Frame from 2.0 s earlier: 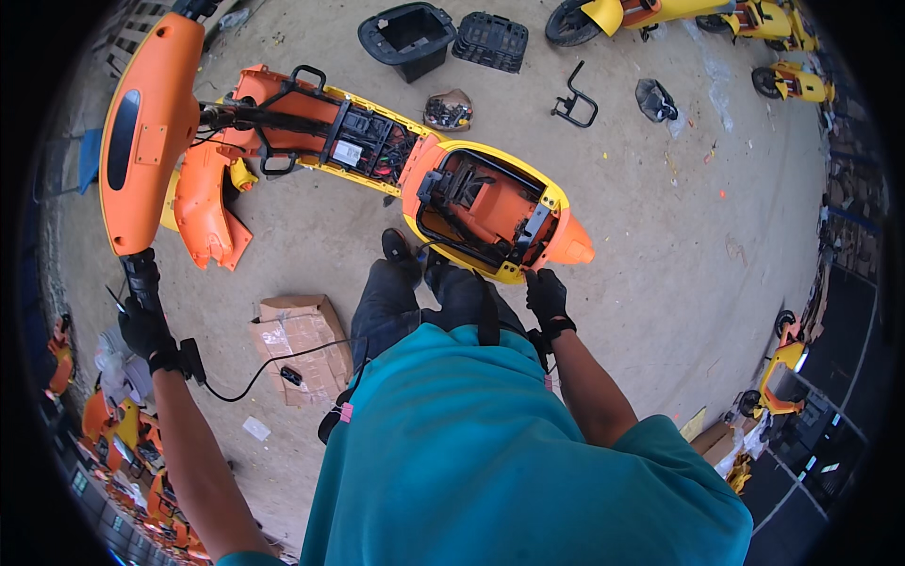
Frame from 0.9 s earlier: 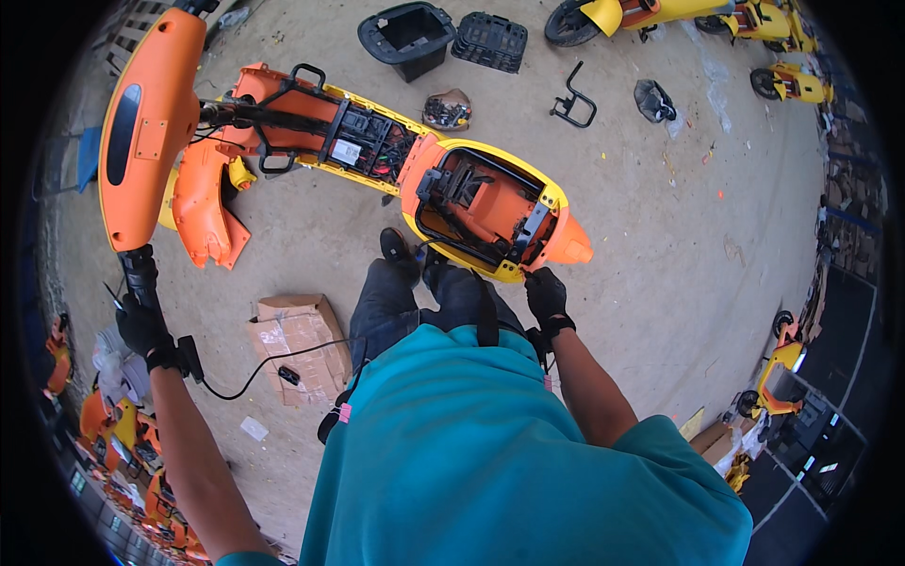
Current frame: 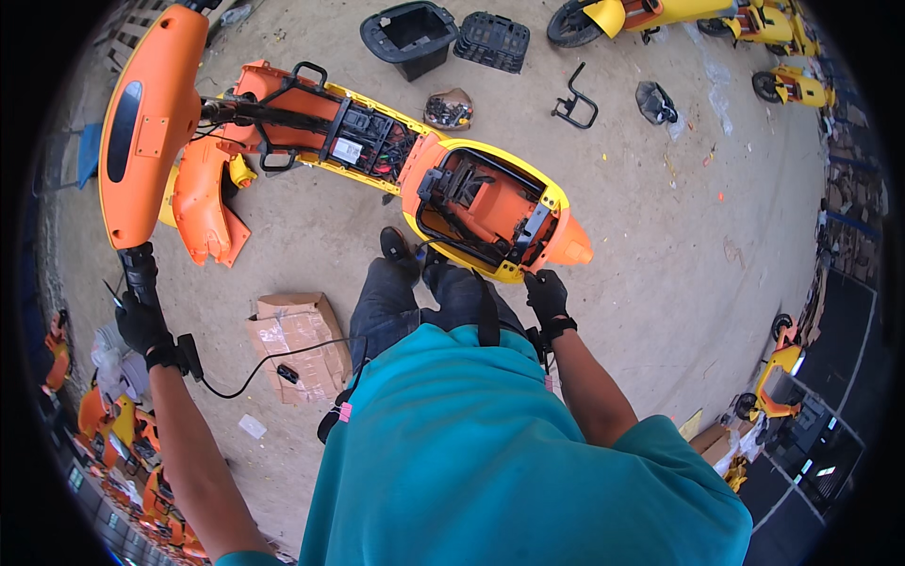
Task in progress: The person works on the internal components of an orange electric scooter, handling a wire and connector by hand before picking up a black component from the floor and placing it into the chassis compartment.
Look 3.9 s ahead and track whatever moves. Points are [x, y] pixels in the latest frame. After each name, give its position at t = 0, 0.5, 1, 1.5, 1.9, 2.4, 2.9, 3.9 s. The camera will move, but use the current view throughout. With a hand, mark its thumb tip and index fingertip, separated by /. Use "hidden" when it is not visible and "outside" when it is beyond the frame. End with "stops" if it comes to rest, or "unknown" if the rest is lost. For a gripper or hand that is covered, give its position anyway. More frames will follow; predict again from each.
small black hand tool: [526, 273] [526, 273] [527, 274] [525, 272] [525, 273] [522, 271] [523, 270] [550, 242]
right hand: [530, 276]/[534, 276] [527, 280]/[534, 276] [524, 282]/[530, 280] [528, 277]/[533, 272] [531, 267]/[524, 280] [527, 266]/[519, 280] [521, 275]/[532, 275] [554, 238]/[551, 248]

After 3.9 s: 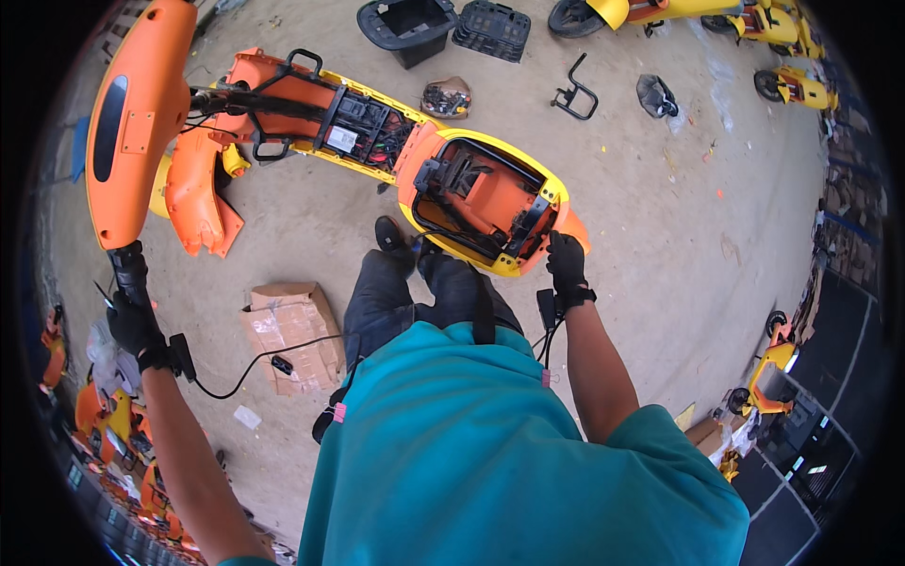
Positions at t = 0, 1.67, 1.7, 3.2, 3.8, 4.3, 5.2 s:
small black hand tool: [549, 236] [560, 214] stops
right hand: [553, 232]/[550, 242] [564, 203]/[557, 207] [563, 202]/[556, 206] [565, 203]/[570, 220] [563, 202]/[576, 210] [566, 204]/[578, 209] [564, 206]/[570, 206]

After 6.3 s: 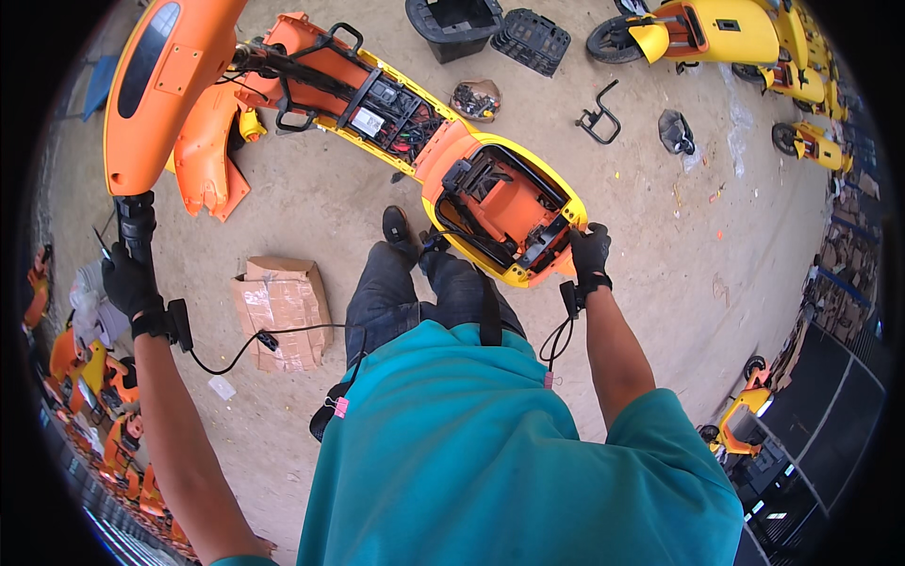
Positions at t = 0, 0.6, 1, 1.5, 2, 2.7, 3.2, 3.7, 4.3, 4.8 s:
thin metal screwdriver: [103, 245] [103, 244] [104, 245] [105, 248] [104, 241] hidden hidden [545, 310] [584, 284] [690, 242]
small black hand tool: [578, 231] [579, 229] [577, 230] [571, 234] [572, 231] [544, 320] [507, 421] [547, 415] [610, 386] [690, 355]
left hand: [131, 246]/[123, 246] [132, 243]/[123, 247] [135, 241]/[122, 248] [132, 247]/[121, 247] [128, 237]/[117, 242] [132, 173]/[126, 173] [286, 217]/[287, 206] [538, 323]/[528, 322] [585, 290]/[577, 294] [689, 254]/[679, 255]
right hand: [583, 228]/[590, 230] [583, 223]/[594, 226] [579, 233]/[588, 229] [573, 235]/[581, 232] [573, 234]/[580, 231] [554, 317]/[549, 320] [510, 422]/[509, 426] [547, 416]/[543, 417] [607, 392]/[606, 388] [692, 355]/[692, 360]

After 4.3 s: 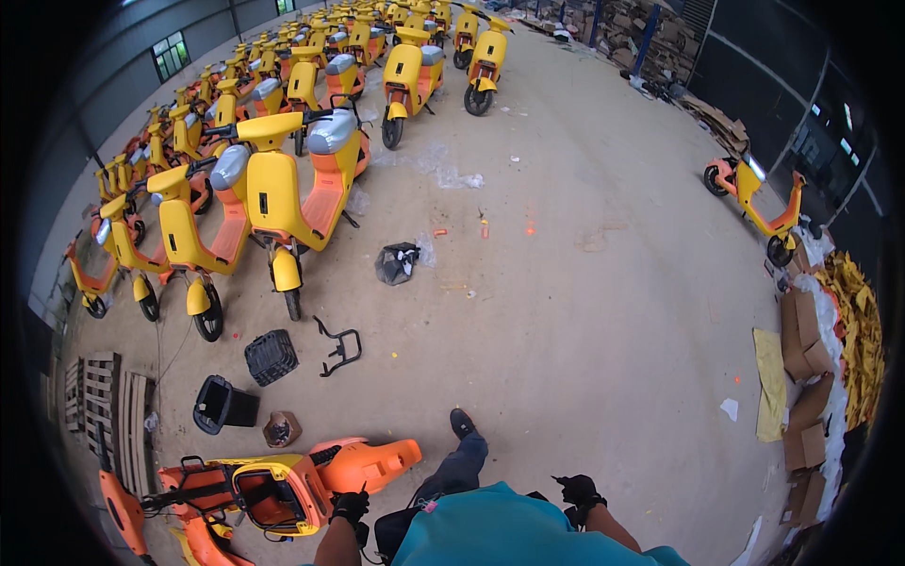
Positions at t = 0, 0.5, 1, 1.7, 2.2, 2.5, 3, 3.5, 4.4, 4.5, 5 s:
thin metal screwdriver: [362, 490] [363, 375] [330, 421] [308, 490] [307, 495] [296, 491] [299, 490] [298, 486] [294, 487] [286, 483] [232, 472]
small black hand tool: [557, 480] [559, 374] [406, 253] [326, 292] [274, 319] [222, 357] [220, 345] [226, 347] hidden hidden hidden
left hand: [366, 493]/[369, 499] [370, 384]/[371, 393] [328, 413]/[342, 418] [309, 482]/[314, 484] [307, 487]/[311, 488] [296, 485]/[301, 488] [299, 486]/[307, 486] [297, 484]/[307, 486] [290, 478]/[300, 482] [284, 476]/[293, 481] [232, 461]/[239, 467]
right hand: [559, 487]/[559, 484] [561, 370]/[568, 372] [410, 253]/[414, 252] [342, 296]/[340, 295] [275, 313]/[274, 314] [214, 356]/[219, 353] [214, 344]/[217, 341] [222, 344]/[226, 344] [223, 358]/[222, 360] [220, 363]/[219, 366] [191, 416]/[193, 419]

